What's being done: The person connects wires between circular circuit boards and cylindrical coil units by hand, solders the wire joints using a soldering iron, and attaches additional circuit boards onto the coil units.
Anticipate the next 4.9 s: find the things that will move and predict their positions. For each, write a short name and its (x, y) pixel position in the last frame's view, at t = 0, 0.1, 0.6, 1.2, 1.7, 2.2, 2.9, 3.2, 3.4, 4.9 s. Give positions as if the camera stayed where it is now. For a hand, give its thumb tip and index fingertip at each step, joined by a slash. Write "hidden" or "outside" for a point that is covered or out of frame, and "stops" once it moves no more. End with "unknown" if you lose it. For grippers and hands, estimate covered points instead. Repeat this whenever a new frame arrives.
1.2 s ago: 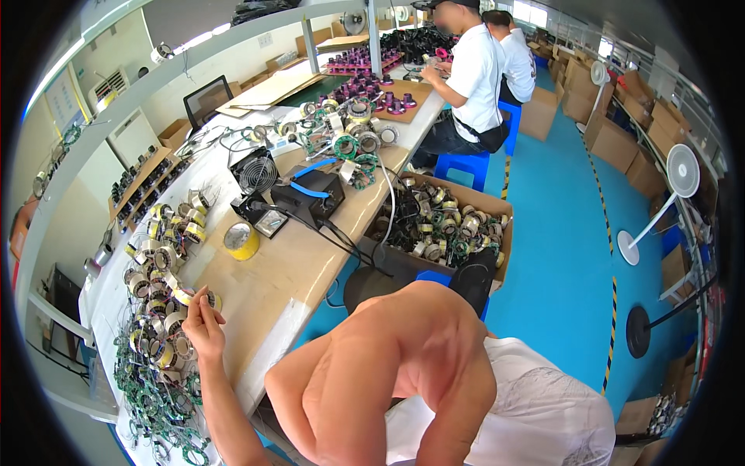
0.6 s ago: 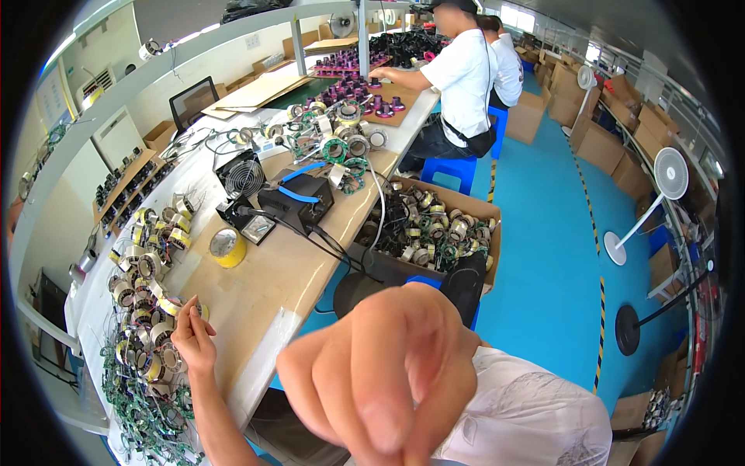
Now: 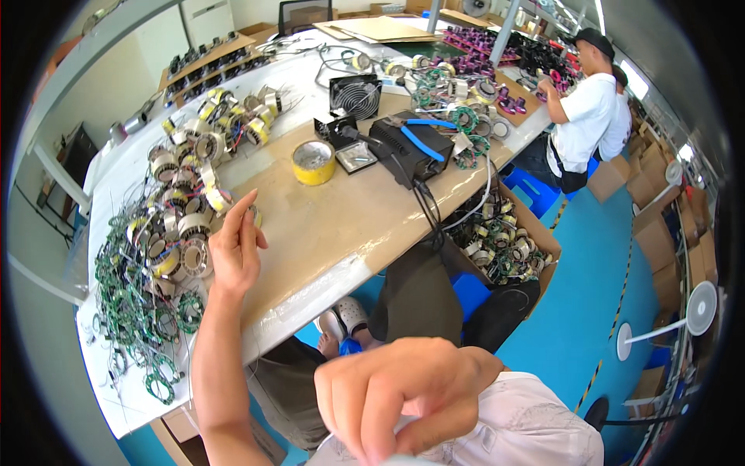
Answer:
cylindrical coil unit: (254, 217) (254, 217) (254, 217) (247, 212) (256, 210) (265, 217) (249, 215) (241, 218) (249, 214) (278, 216)
green ring circuit board with wires: hidden hidden hidden hidden hidden hidden hidden hidden (81, 203) (246, 184)
left hand: (247, 216)/(255, 193) (252, 217)/(262, 196) (291, 244)/(309, 235) (283, 276)/(297, 280) (243, 238)/(260, 246) (212, 283)/(230, 250) (127, 240)/(121, 237) (84, 218)/(89, 225) (56, 204)/(63, 204) (214, 192)/(226, 176)
right hand: outside/(379, 458) (388, 440)/(364, 427) (294, 337)/(284, 326) (250, 235)/(240, 186) (262, 235)/(245, 191) (271, 237)/(247, 195) (258, 243)/(239, 201) (256, 244)/(237, 202) (256, 241)/(238, 199) (257, 198)/(250, 174)

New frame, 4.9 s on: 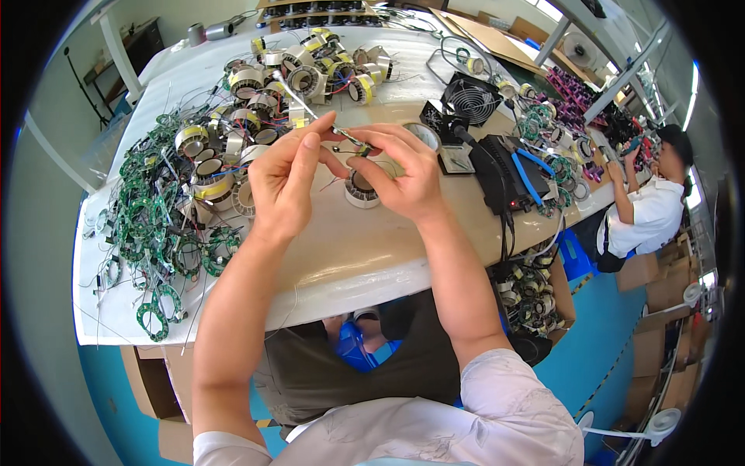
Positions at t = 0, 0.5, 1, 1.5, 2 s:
green ring circuit board with wires: (353, 142) (370, 118) (341, 145) (345, 148) (347, 150)
left hand: (316, 135)/(333, 123) (210, 100)/(215, 85) (328, 144)/(327, 115) (327, 148)/(328, 130) (341, 155)/(342, 133)
right hand: (355, 161)/(360, 133) (390, 138)/(373, 123) (366, 161)/(352, 147) (361, 156)/(360, 145) (361, 156)/(359, 143)

